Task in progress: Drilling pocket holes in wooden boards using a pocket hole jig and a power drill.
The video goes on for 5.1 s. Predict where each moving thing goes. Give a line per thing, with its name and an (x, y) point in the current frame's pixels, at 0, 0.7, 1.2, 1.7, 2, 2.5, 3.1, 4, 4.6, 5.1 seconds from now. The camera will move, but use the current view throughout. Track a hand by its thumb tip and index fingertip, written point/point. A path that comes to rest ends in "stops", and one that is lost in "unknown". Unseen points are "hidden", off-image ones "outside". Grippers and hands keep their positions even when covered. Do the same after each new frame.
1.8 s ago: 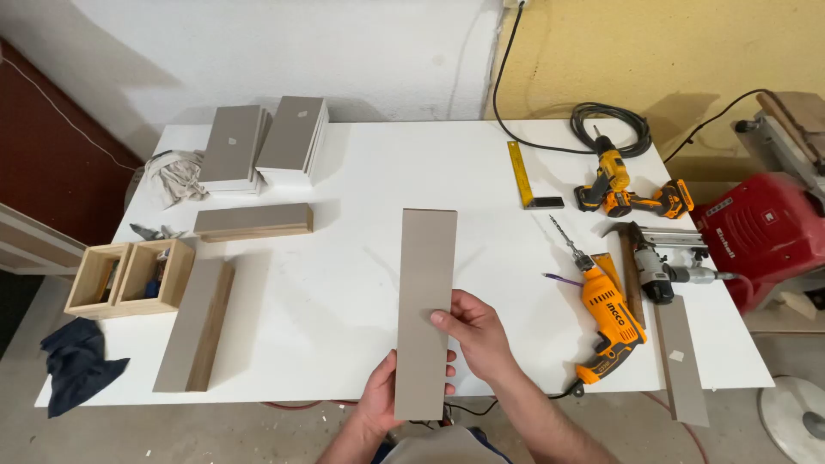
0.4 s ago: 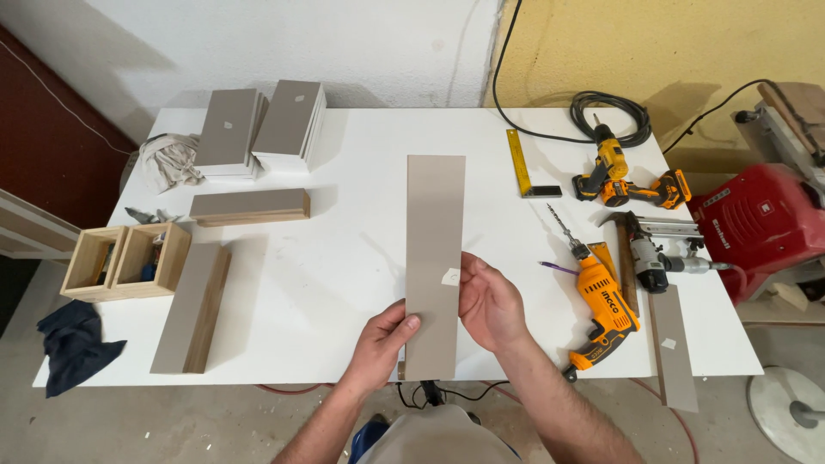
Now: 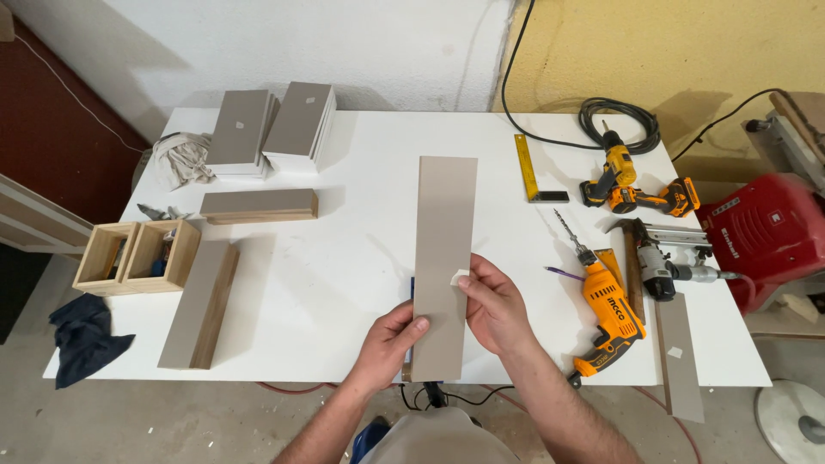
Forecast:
grey laminated wooden board: (442, 268) (441, 254) (404, 266) (438, 239) (446, 298) (438, 323) (438, 328) stops
left hand: (426, 319)/(440, 308) (429, 294)/(432, 284) (402, 287)/(432, 325) (422, 273)/(429, 273) (429, 317)/(428, 305) (422, 337)/(426, 326) (426, 358)/(424, 330) (423, 360)/(417, 334) stops
right hand: (461, 279)/(451, 259) (457, 256)/(451, 236) (425, 285)/(419, 265) (425, 287)/(435, 260) (441, 317)/(442, 310) (435, 331)/(437, 334) (439, 358)/(444, 331) (425, 357)/(433, 333) stops

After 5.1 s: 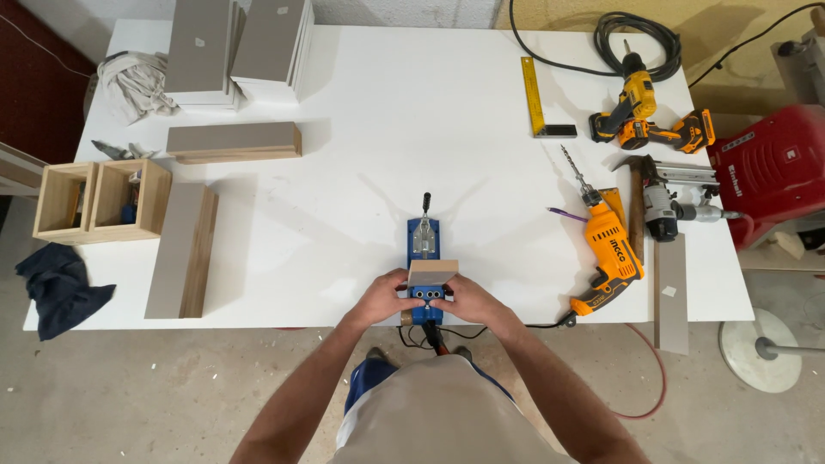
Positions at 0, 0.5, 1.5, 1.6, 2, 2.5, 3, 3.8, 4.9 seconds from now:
grey laminated wooden board: (432, 272) (431, 272) (431, 271) (431, 273) (433, 274) (426, 277) (413, 275) (420, 270) (446, 274)
orange corded power drill: (612, 249) (612, 249) (612, 249) (612, 249) (612, 249) (612, 249) (618, 244) (629, 287) (508, 422)
black-handled toggle clamp lever of the blue jig: (427, 202) (427, 202) (424, 205) (423, 206) (425, 243) stops
left hand: (424, 303)/(419, 279) (428, 331)/(419, 279) (426, 328)/(416, 280) (427, 328)/(416, 280) (428, 328)/(420, 281) (430, 331)/(417, 285) (435, 325)/(419, 285) (434, 327)/(421, 277) (432, 335)/(420, 283)
right hand: (428, 301)/(433, 271) (428, 302)/(433, 275) (420, 190)/(421, 188) (419, 195)/(416, 196) (417, 247)/(414, 242) (490, 251)/(498, 239) (620, 279)/(610, 282) (617, 327)/(598, 318) outside

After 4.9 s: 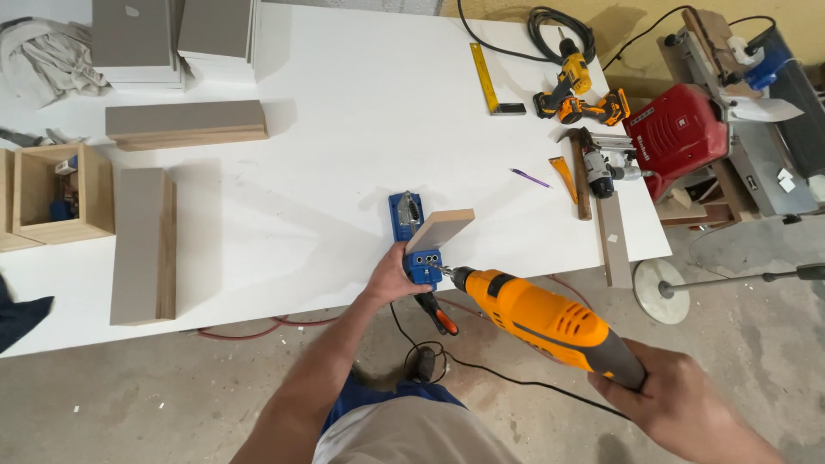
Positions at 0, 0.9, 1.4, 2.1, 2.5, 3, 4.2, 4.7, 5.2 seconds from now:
grey laminated wooden board: (437, 231) (440, 228) (442, 230) (444, 231) (446, 233) (447, 231) stops
orange corded power drill: (548, 320) (511, 290) (501, 283) (490, 281) (481, 279) (499, 282) (489, 281) stops
right hand: (601, 379)/(615, 385) (562, 335)/(590, 339) (550, 326)/(580, 334) (541, 325)/(560, 326) (538, 322)/(554, 328) (555, 329)/(573, 336) (549, 320)/(566, 327) (547, 319)/(565, 324) (545, 318)/(550, 311)

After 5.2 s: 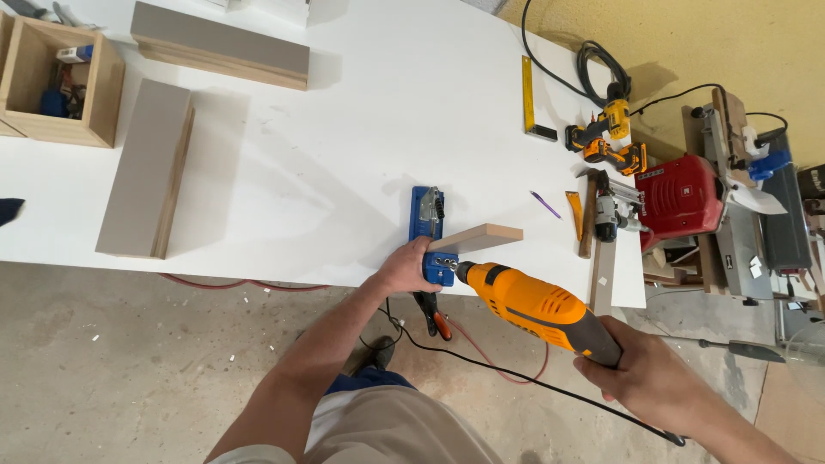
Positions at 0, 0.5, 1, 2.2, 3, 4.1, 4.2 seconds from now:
orange corded power drill: (536, 308) (536, 313) (537, 311) (539, 313) (525, 307) (509, 303) (507, 303)
right hand: (579, 360)/(581, 353) (583, 392)/(565, 376) (575, 401)/(557, 372) (584, 363)/(579, 357) (570, 357)/(577, 361) (559, 350)/(561, 343) (560, 348)/(560, 344)

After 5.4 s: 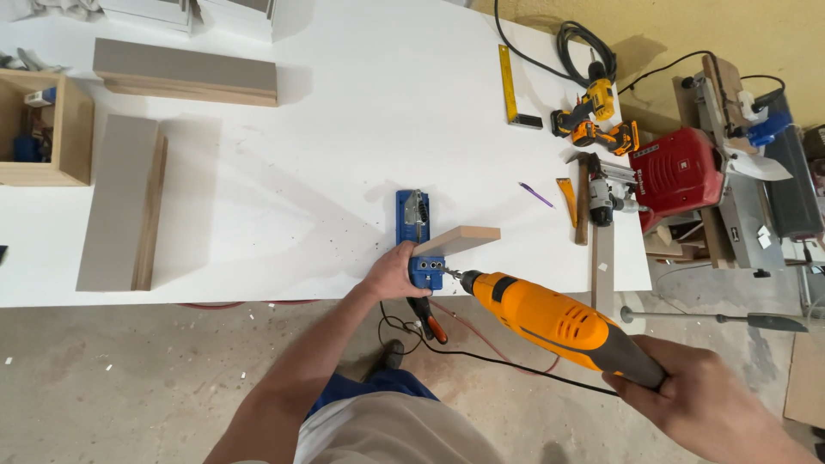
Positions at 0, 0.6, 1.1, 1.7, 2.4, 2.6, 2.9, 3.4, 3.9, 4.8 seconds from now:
orange corded power drill: (557, 322) (551, 318) (541, 313) (528, 309) (510, 312) (505, 305) (501, 298) (598, 323) (610, 308) (532, 207)
left hand: (430, 295)/(419, 253) (430, 296)/(420, 251) (430, 296)/(420, 253) (430, 295)/(420, 253) (429, 293)/(420, 253) (429, 294)/(418, 255) (428, 294)/(419, 253) (428, 294)/(417, 253) (431, 290)/(419, 244) (345, 350)/(327, 368)
right hand: (620, 384)/(622, 380) (610, 374)/(609, 360) (602, 366)/(599, 358) (587, 360)/(590, 357) (568, 361)/(573, 352) (561, 348)/(562, 339) (553, 340)/(550, 334) (662, 382)/(660, 365) (629, 352)/(613, 338) (547, 232)/(532, 227)

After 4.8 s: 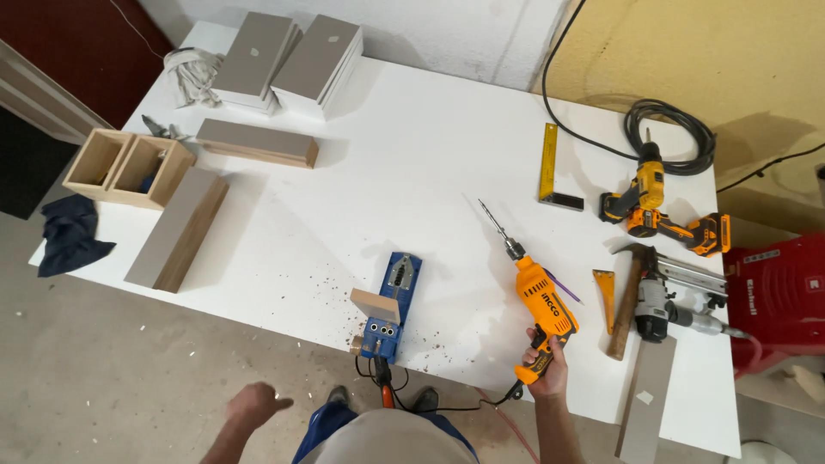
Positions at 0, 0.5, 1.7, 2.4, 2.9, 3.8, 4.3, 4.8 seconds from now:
grey laminated wooden board: (375, 305) (375, 305) (376, 308) (241, 315) (217, 418) outside (162, 390) (159, 335)
black-handled toggle clamp lever of the blue jig: (401, 275) (401, 275) (401, 270) (407, 254) stops
left hand: (294, 402)/(269, 413) (336, 360)/(331, 363) (374, 322)/(377, 307) (224, 320)/(217, 335) outside outside (184, 415)/(186, 415) (197, 364)/(188, 377)
right hand: (553, 337)/(539, 328) (548, 335)/(533, 340) (395, 290)/(399, 264) (375, 332)/(375, 319) outside/(206, 423) outside (388, 438)/(403, 451) outside

